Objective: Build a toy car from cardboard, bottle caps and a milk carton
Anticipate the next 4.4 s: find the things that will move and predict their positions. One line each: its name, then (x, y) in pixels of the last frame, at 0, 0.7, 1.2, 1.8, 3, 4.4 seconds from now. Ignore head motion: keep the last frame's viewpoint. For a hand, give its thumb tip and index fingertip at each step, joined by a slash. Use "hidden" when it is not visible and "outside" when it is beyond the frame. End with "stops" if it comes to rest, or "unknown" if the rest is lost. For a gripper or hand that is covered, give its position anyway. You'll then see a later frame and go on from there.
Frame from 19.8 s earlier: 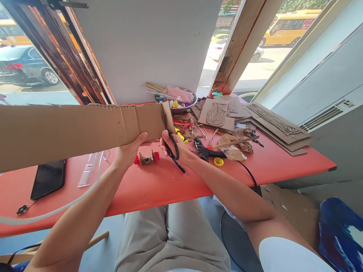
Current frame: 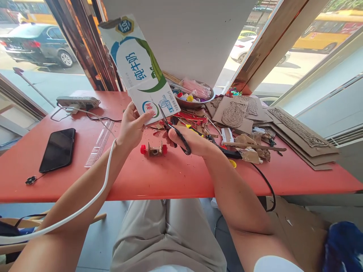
long cardboard strip from milk carton: (138, 72) (136, 63) (134, 60) (130, 53) (123, 45) (122, 56)
black-handled scissors: (173, 134) (171, 134) (170, 133) (167, 133) (165, 130) (165, 135)
left hand: (155, 111)/(147, 101) (156, 111)/(148, 101) (155, 110)/(145, 101) (153, 108)/(144, 97) (150, 103)/(145, 110) (141, 96)/(141, 110)
right hand: (160, 129)/(171, 142) (161, 129)/(169, 141) (160, 129)/(169, 140) (148, 128)/(167, 140) (147, 128)/(167, 139) (140, 132)/(168, 146)

